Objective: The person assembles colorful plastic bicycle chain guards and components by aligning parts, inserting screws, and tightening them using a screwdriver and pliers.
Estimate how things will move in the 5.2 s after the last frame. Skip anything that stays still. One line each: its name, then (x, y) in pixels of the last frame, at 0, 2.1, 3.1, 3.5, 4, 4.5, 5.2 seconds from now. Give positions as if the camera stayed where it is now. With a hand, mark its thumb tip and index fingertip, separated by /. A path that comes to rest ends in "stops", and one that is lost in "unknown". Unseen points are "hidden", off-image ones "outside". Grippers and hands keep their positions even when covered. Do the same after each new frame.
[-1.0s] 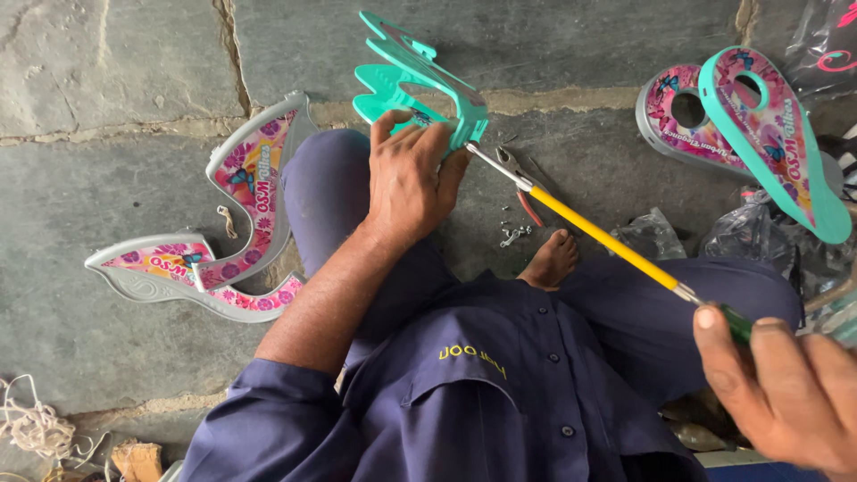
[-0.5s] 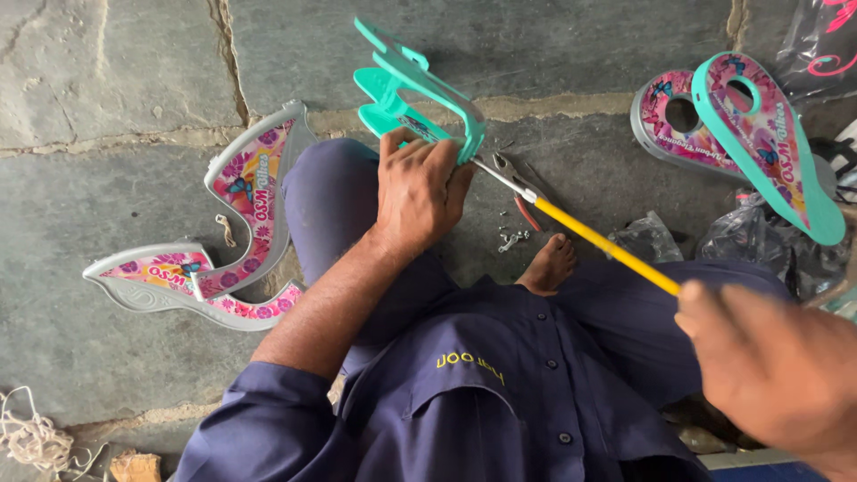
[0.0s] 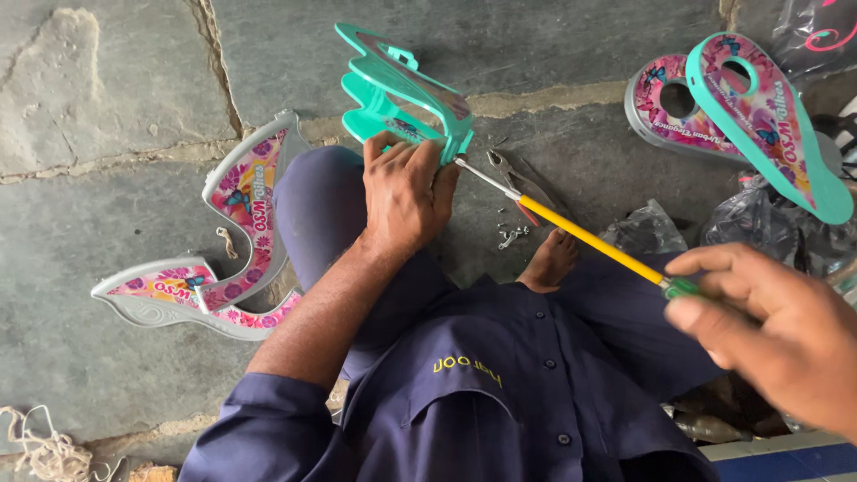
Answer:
teal plastic bicycle frame guard with pink stickers: (406, 91) (393, 91) (393, 80) (395, 81) (317, 72) (254, 146) (255, 149)
yellow screwdriver with green handle: (603, 246) (609, 242) (603, 245) (596, 242) (529, 207) (426, 188) (426, 188)
left hand: (455, 166)/(445, 155) (458, 164)/(447, 151) (456, 164)/(444, 150) (453, 162)/(441, 148) (273, 114)/(277, 113) (117, 250)/(136, 233) (355, 244)/(292, 208)
right hand: (675, 310)/(665, 276) (686, 298)/(689, 270) (661, 295)/(653, 267) (653, 296)/(645, 260) (556, 231)/(545, 205) (471, 160)/(467, 143) (361, 170)/(340, 164)

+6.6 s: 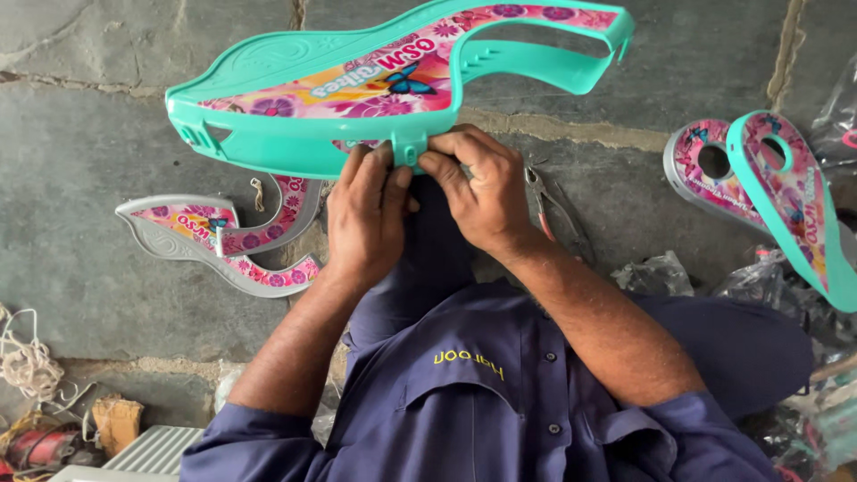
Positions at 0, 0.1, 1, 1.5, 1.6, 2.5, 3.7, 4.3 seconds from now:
teal plastic bicycle frame guard with pink stickers: (375, 91) (382, 90) (377, 106) (371, 123) (348, 116) (340, 113) (346, 133) (353, 103)
left hand: (402, 165)/(400, 153) (407, 167)/(406, 157) (384, 159)/(376, 146) (385, 170)/(373, 160) (385, 171)/(375, 166) (395, 179)/(387, 164) (386, 165)/(377, 151) (402, 170)/(395, 158)
right hand: (426, 151)/(430, 142) (425, 151)/(430, 143) (545, 241)/(545, 240) (534, 250)/(536, 249) (534, 246)/(536, 246) (525, 250)/(526, 248) (531, 245)/(534, 243) (518, 245)/(523, 244)

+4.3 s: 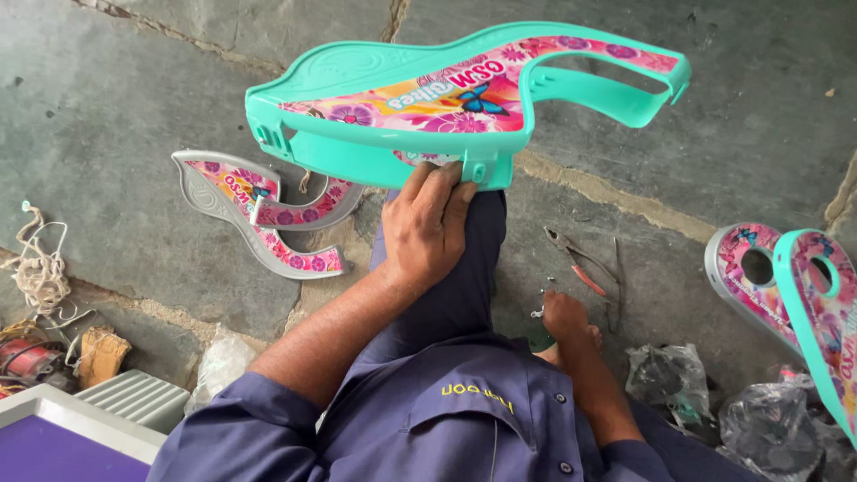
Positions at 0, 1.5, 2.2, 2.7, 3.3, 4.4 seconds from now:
teal plastic bicycle frame guard with pink stickers: (442, 107) (435, 98) (426, 98) (420, 104) (413, 102) (427, 104)
right hand: (542, 291)/(547, 292) (494, 183)/(523, 184) (497, 178)/(536, 161) (527, 210)/(542, 203) (483, 302)/(487, 287) (589, 397)/(610, 371)

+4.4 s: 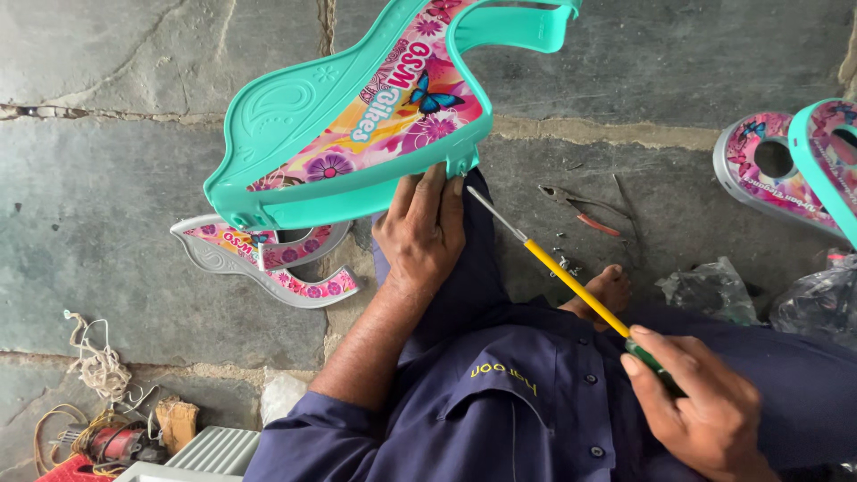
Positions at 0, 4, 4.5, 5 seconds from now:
yellow screwdriver with green handle: (578, 288) (576, 274) (566, 274) (566, 276)

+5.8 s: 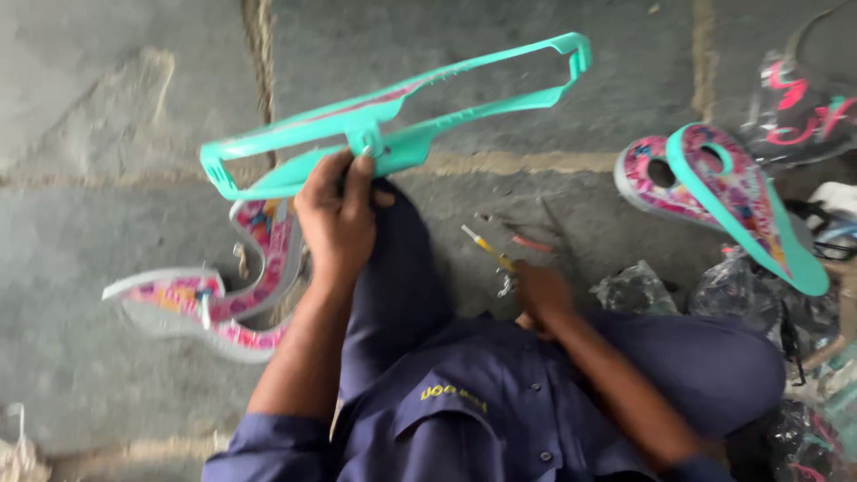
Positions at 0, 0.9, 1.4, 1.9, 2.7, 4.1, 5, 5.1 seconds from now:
teal plastic bicycle frame guard with pink stickers: (395, 118) (624, 176) (566, 238) (567, 243) (559, 258) (504, 186) (483, 153) (480, 154)
yellow screwdriver with green handle: (501, 257) (486, 229) stops
left hand: (365, 160)/(369, 157) (461, 232)/(454, 214) (566, 245)/(599, 188) (583, 268)/(607, 215) (580, 269)/(583, 249) (498, 197)/(495, 185) (466, 163)/(460, 152) (465, 164)/(458, 154)
right hand: (516, 281)/(513, 265) (748, 168)/(705, 183) (648, 218)/(630, 238) (646, 215)/(632, 244) (610, 227)/(608, 250) (572, 182)/(578, 173) (515, 287)/(516, 282) (517, 285)/(522, 279)

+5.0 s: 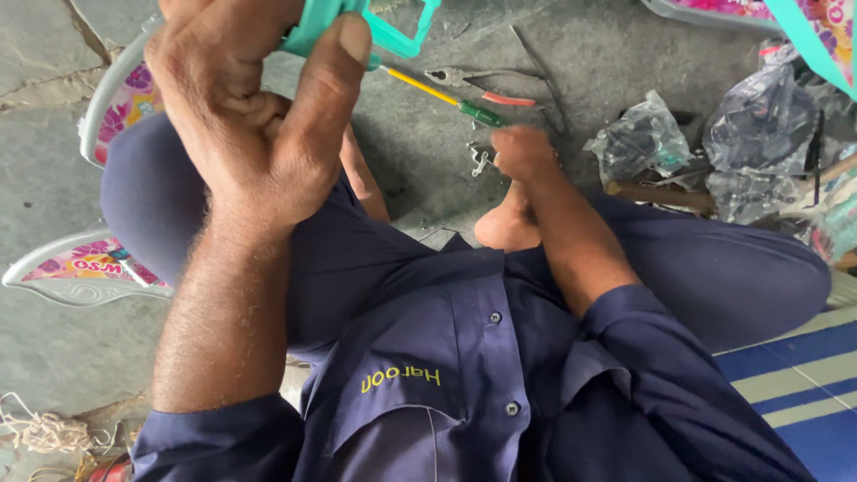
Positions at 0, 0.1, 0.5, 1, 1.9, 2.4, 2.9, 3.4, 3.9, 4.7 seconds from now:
teal plastic bicycle frame guard with pink stickers: (362, 24) (354, 28) (349, 29) (344, 16) (310, 30) (312, 23) (310, 31) (316, 26) (298, 65) (182, 79)
small metal screw: hidden hidden hidden hidden (401, 104) (415, 107) (407, 125) (394, 118) (383, 111) hidden
left hand: (335, 54)/(313, 35) (333, 57)/(310, 39) (311, 64)/(297, 37) (337, 57)/(300, 51) (395, 135)/(374, 96) (404, 141)/(387, 103) (412, 135)/(394, 92) (405, 134)/(390, 100) (398, 136)/(370, 120) (304, 145)/(271, 142)
right hand: (501, 153)/(502, 146) (503, 149)/(509, 141) (519, 135)/(515, 130) (503, 147)/(504, 151) (414, 105)/(456, 80) (425, 104)/(469, 76) (417, 109)/(420, 100) (407, 102)/(419, 108) (393, 120)/(405, 105) (455, 138)/(449, 124)

